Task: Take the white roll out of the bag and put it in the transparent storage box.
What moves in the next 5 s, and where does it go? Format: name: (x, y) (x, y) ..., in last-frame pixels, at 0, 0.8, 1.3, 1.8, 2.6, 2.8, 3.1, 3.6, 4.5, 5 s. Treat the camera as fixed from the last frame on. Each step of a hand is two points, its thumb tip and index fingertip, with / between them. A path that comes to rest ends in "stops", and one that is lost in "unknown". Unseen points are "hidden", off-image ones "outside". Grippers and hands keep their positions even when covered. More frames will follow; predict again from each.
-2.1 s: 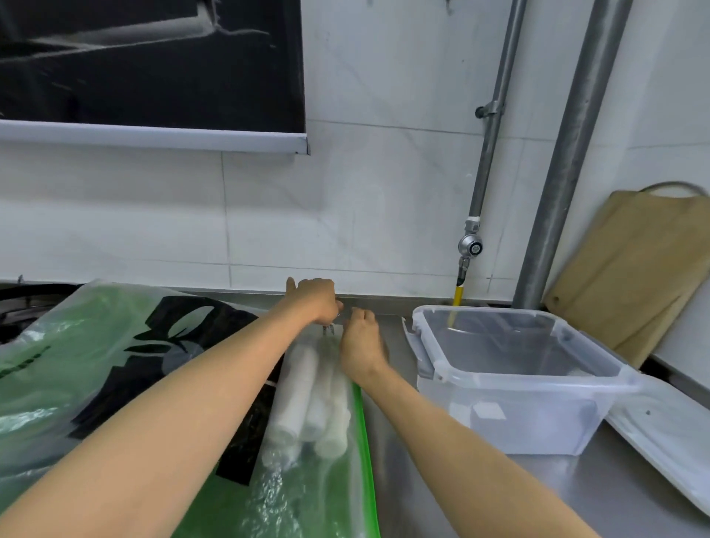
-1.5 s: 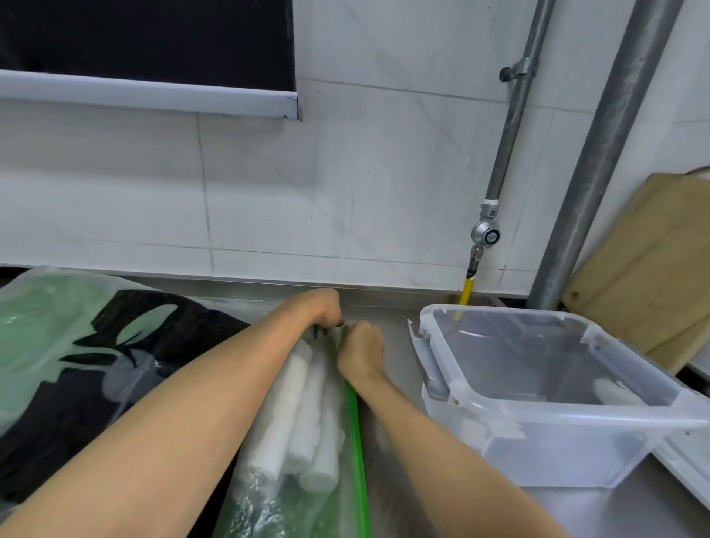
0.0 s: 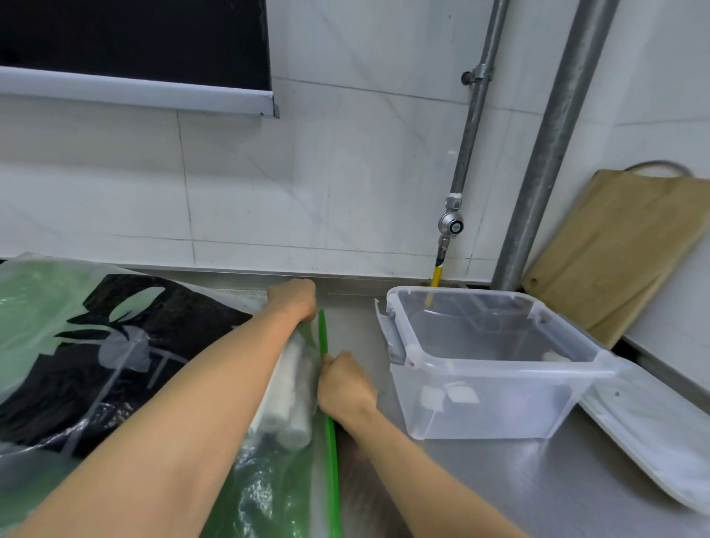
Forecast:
green and black plastic zip bag: (139, 388) (112, 411) (119, 408) (121, 410) (81, 420) (79, 419) (115, 412) (119, 401) (120, 399) (128, 400)
white roll: (300, 402) (300, 402) (300, 402) (300, 402) (300, 402) (300, 402) (300, 402) (312, 395) (313, 362) (355, 297)
left hand: (301, 304)/(302, 298) (321, 357)/(320, 353) (306, 362)/(308, 362) (293, 358)/(307, 355) (334, 297)/(319, 307) (311, 289)/(323, 286) (305, 285)/(322, 297) (299, 284)/(320, 290) (298, 284)/(317, 292) (305, 281)/(319, 283)
right hand: (332, 361)/(336, 365) (325, 379)/(342, 379) (334, 410)/(346, 405) (339, 492)/(351, 483) (307, 465)/outside (321, 393)/(334, 471) (339, 392)/(336, 404) (321, 367)/(327, 388) (298, 339)/(324, 346) (336, 262)/(359, 277)

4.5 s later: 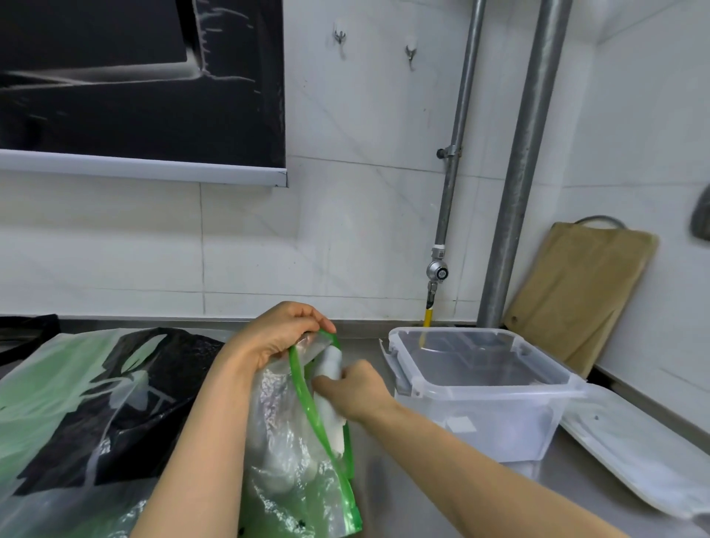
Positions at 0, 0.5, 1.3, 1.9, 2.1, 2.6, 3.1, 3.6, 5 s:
green and black plastic zip bag: (161, 438) (168, 439) (167, 439) (169, 440) (170, 441) (168, 441) (169, 441) (163, 444) (152, 454)
white roll: (330, 397) (368, 336) (435, 355) (430, 409) (430, 413) (429, 426) stops
right hand: (314, 378)/(335, 384) (349, 308)/(366, 320) (411, 339)/(431, 344) (414, 382)/(421, 376) (421, 387)/(424, 384) (422, 388)/(423, 379) (415, 378)/(423, 376) (388, 318)/(397, 325) (328, 417)/(332, 431)

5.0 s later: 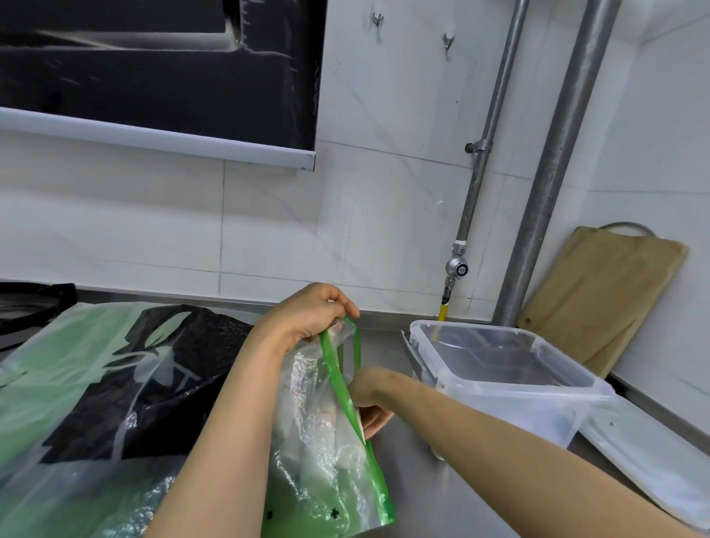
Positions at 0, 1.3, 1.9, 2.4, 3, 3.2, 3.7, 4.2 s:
green and black plastic zip bag: (177, 427) (189, 411) (191, 404) (190, 401) (190, 406) (190, 407) (191, 410) (193, 403)
white roll: (351, 427) (451, 313) (500, 343) (486, 383) (483, 405) (483, 409) (486, 411) (477, 396)
right hand: (346, 404)/(351, 418) (422, 294)/(438, 301) (468, 328)/(482, 334) (452, 367)/(464, 369) (450, 384)/(458, 380) (455, 386)/(459, 382) (460, 382)/(459, 377) (456, 352)/(468, 355)

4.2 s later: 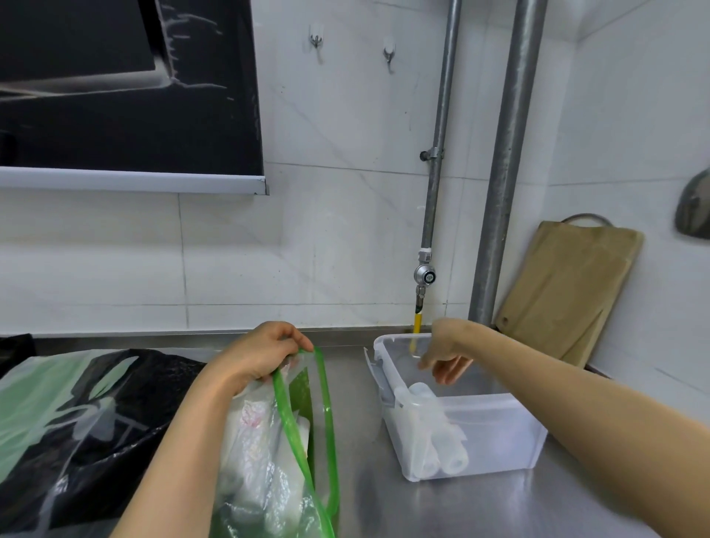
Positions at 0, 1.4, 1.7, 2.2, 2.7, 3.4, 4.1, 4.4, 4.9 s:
green and black plastic zip bag: (135, 455) (121, 475) (120, 479) (125, 473) (126, 471) (129, 459) stops
white roll: (288, 477) (288, 477) (290, 470) (302, 461) (320, 424) (393, 330) (452, 358) (457, 382) (463, 404)
right hand: (420, 365)/(433, 367) (306, 424)/(313, 444) (307, 455)/(301, 466) (302, 430)/(291, 443) (292, 410)/(302, 409) (362, 322)/(372, 324) (429, 358)/(431, 359) (432, 378)/(437, 379) (437, 388)/(452, 388)

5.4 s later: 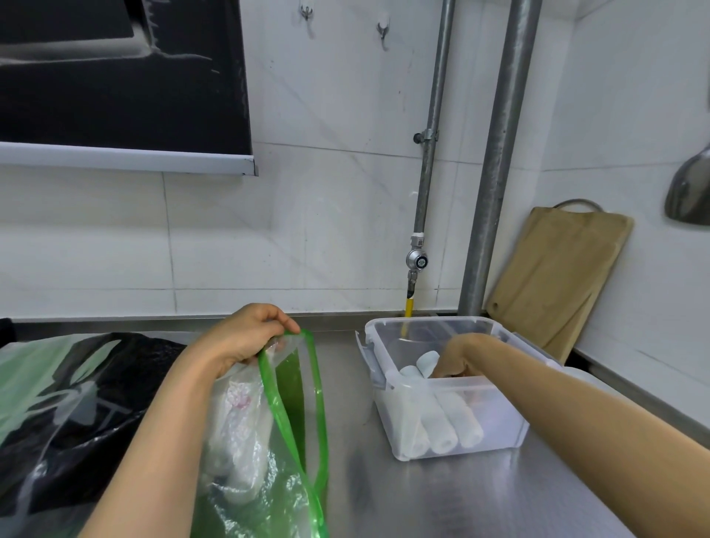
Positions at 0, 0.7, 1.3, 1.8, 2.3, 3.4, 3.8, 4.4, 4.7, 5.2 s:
green and black plastic zip bag: (113, 444) (113, 447) (112, 447) (105, 453) (99, 455) (77, 474) (76, 471) (105, 452) (107, 443) (112, 437)
white roll: hidden hidden hidden hidden hidden hidden (267, 430) (308, 373) (344, 341) (433, 313)
left hand: (279, 330)/(299, 332) (277, 327)/(298, 331) (277, 326)/(299, 330) (275, 313)/(295, 318) (263, 302)/(283, 305) (254, 284)/(270, 291) (252, 292)/(268, 295) (261, 300)/(281, 302) (265, 306)/(288, 309) (275, 315)/(295, 317)
right hand: (433, 380)/(439, 373) (439, 372)/(441, 359) (440, 369)/(442, 357) (424, 334)/(429, 335) (363, 317)/(366, 320) unknown

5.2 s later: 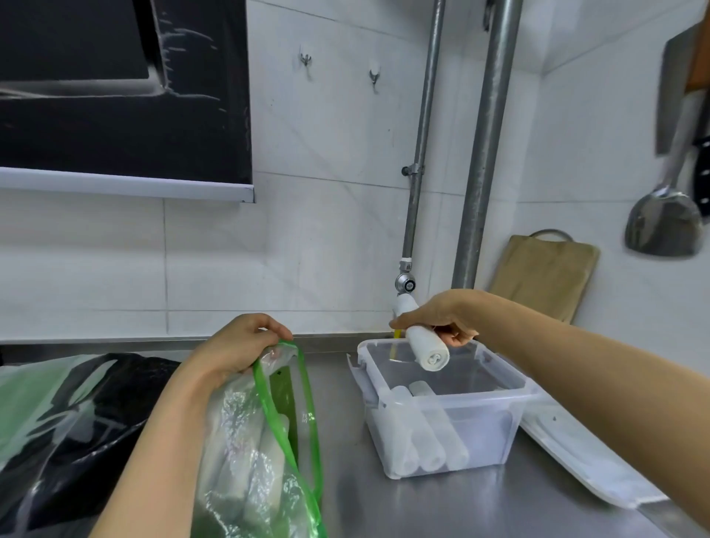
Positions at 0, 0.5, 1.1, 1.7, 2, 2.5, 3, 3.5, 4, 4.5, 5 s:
green and black plastic zip bag: (113, 457) (113, 456) (126, 455) (124, 456) (124, 458) (120, 461) (120, 460) (109, 468) (102, 471) (99, 476) (94, 480)
white roll: (422, 334) (451, 360) (464, 399) (461, 419) (461, 420) (462, 424) (463, 425) (463, 425) (463, 425) hidden hidden
left hand: (274, 336)/(293, 338) (274, 339)/(293, 341) (276, 340)/(293, 341) (275, 338)/(293, 341) (274, 338)/(293, 341) (272, 338)/(292, 341) (274, 335)/(293, 339) (270, 331)/(290, 333) (265, 325)/(286, 326) stops
right hand: (390, 327)/(422, 333) (424, 362)/(454, 365) (429, 384)/(462, 389) (449, 398)/(456, 393) (441, 384)/(452, 382) (447, 390)/(444, 379) (448, 390)/(449, 382) (401, 348)/(406, 349) (327, 354)/(333, 362) (294, 414)/(305, 429) (276, 450)/(281, 463)

